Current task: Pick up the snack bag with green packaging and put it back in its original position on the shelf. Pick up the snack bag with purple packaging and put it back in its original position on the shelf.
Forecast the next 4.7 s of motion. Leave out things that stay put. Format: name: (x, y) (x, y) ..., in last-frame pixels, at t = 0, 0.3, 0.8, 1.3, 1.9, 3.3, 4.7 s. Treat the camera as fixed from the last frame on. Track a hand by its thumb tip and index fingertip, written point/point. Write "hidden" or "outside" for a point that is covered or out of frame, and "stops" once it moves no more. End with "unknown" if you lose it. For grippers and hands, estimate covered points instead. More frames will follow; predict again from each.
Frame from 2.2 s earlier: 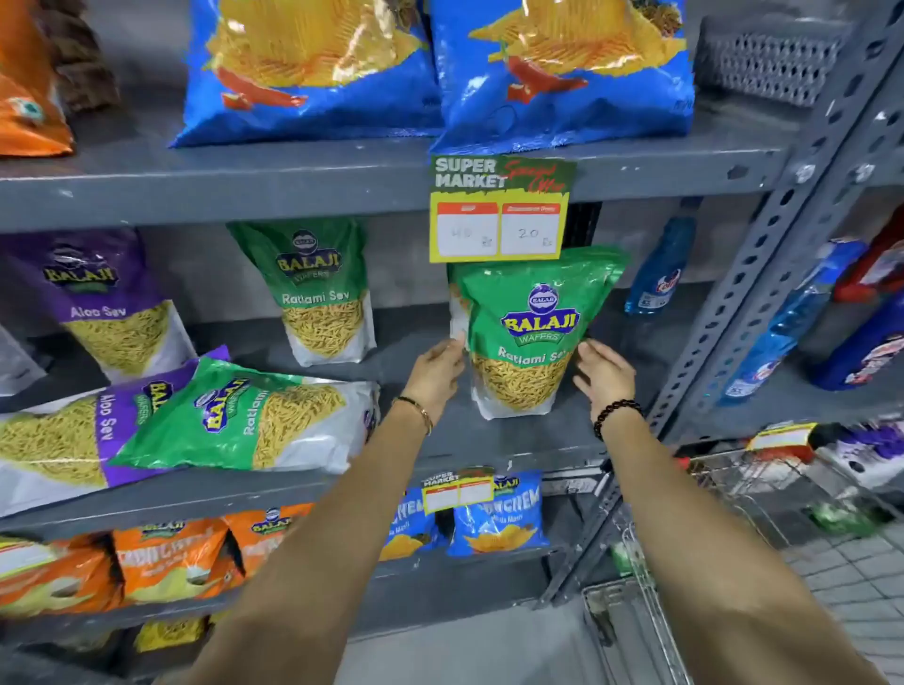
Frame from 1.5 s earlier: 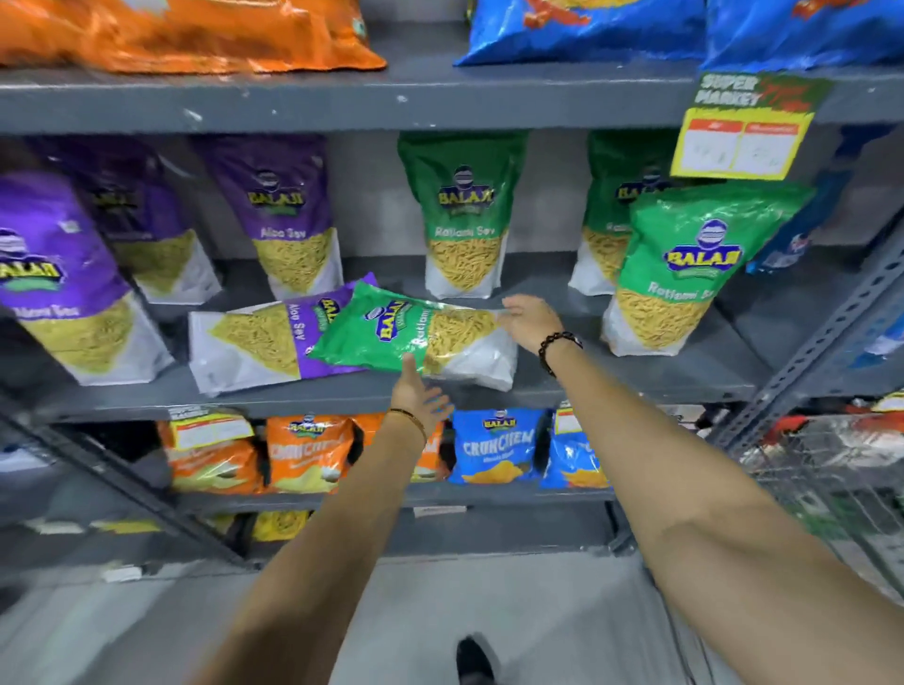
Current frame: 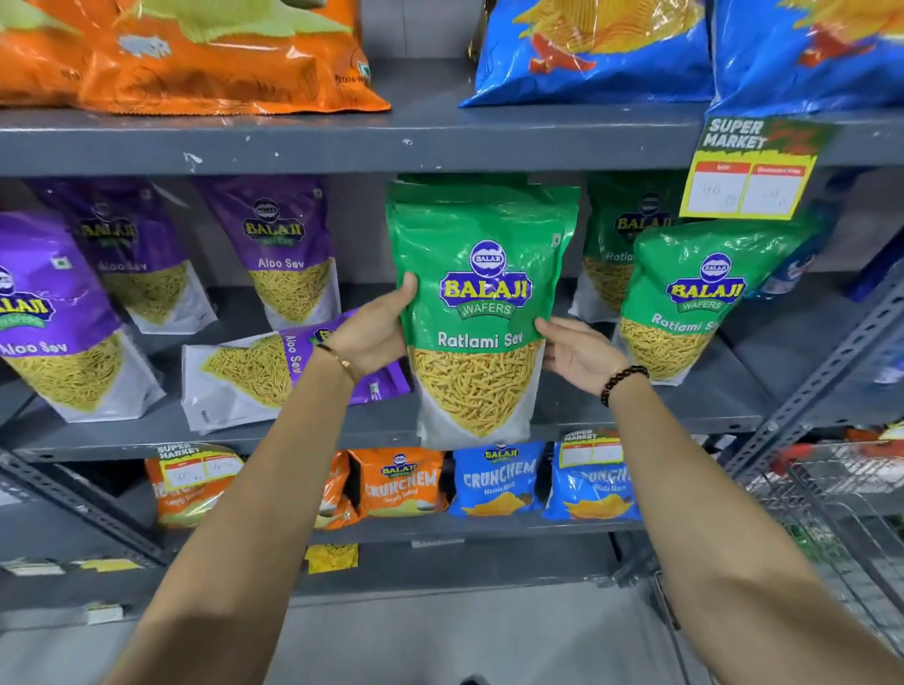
green Balaji Ratlami Sev bag: (480, 314) (496, 298) (508, 310) stops
purple Balaji Aloo Sev bag: (275, 373) (275, 373) (275, 373) (280, 370) (265, 387) (242, 306) (241, 322)
left hand: (416, 282)/(452, 291) (444, 279)/(458, 281) (360, 310)/(358, 305) (239, 344)/(226, 345) (244, 386)/(241, 379) (224, 352)/(233, 341) (239, 404)/(235, 393)
right hand: (534, 325)/(515, 321) (545, 307)/(534, 302) (535, 359)/(533, 352) (359, 393)/(369, 395) (295, 399)/(290, 400) (311, 321)/(298, 313) (299, 405)/(316, 373)

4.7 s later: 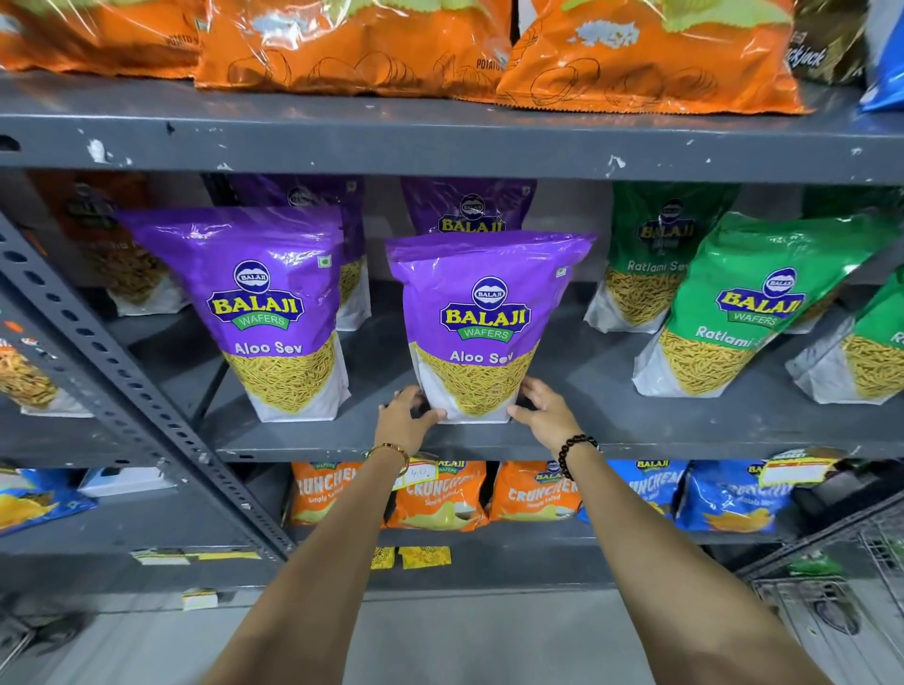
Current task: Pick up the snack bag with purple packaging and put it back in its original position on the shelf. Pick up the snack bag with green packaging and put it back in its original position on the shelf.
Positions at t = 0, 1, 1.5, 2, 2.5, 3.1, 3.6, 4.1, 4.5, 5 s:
green Balaji Ratlami Sev bag: (749, 305) (749, 305) (749, 305) (749, 305) (749, 305) (749, 305) (749, 305) (711, 313) (727, 324) (732, 326)
purple Balaji Aloo Sev bag: (261, 314) (261, 314) (278, 308) (277, 317) (286, 352) stops
left hand: (443, 410)/(427, 396) (274, 436)/(233, 423) (281, 416)/(248, 395) (275, 425)/(258, 407) (270, 443)/(245, 430) (565, 450)/(548, 427) (672, 400)/(630, 375) (658, 398)/(628, 383) (670, 411)/(640, 399) (672, 415)/(640, 397)
right hand: (508, 413)/(512, 379) (369, 441)/(389, 416) (324, 412)/(340, 383) (318, 417)/(336, 390) (336, 437)/(358, 389) (655, 439)/(674, 421) (722, 393)/(743, 361) (712, 397)/(710, 376) (725, 411)/(719, 389) (724, 414)/(718, 393)

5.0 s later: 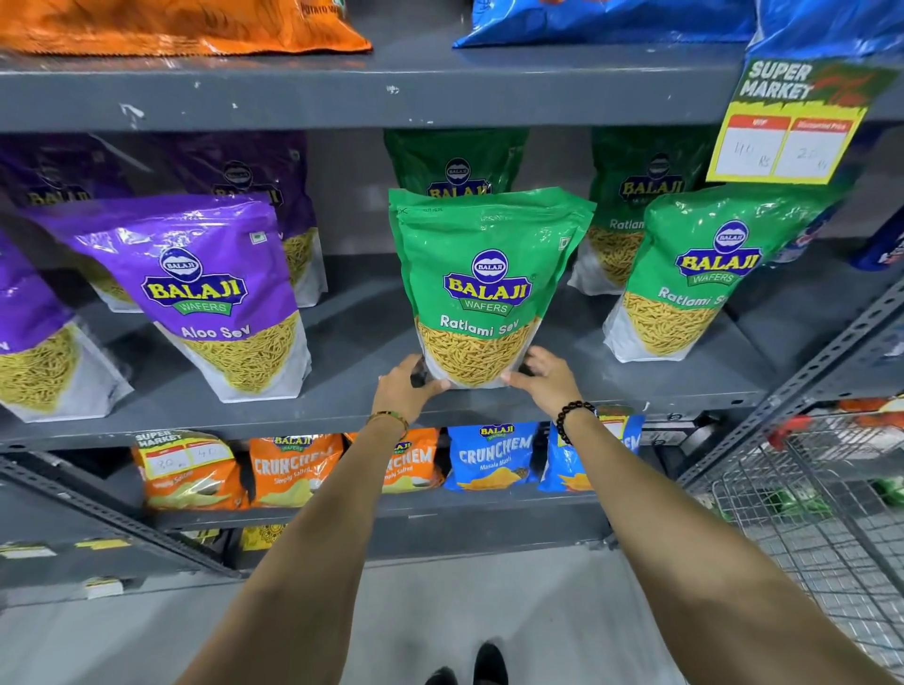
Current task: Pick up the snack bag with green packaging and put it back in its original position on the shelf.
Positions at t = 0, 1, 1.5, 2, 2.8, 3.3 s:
left hand: (449, 382)/(431, 366) (448, 381)/(430, 362) (439, 395)/(413, 374) (571, 410)/(552, 385) (644, 356)/(610, 349) (654, 368)/(621, 355)
right hand: (500, 377)/(506, 357) (500, 377)/(503, 356) (517, 398)/(534, 357) (661, 392)/(690, 375) (678, 362)/(686, 325) (682, 375)/(689, 333)

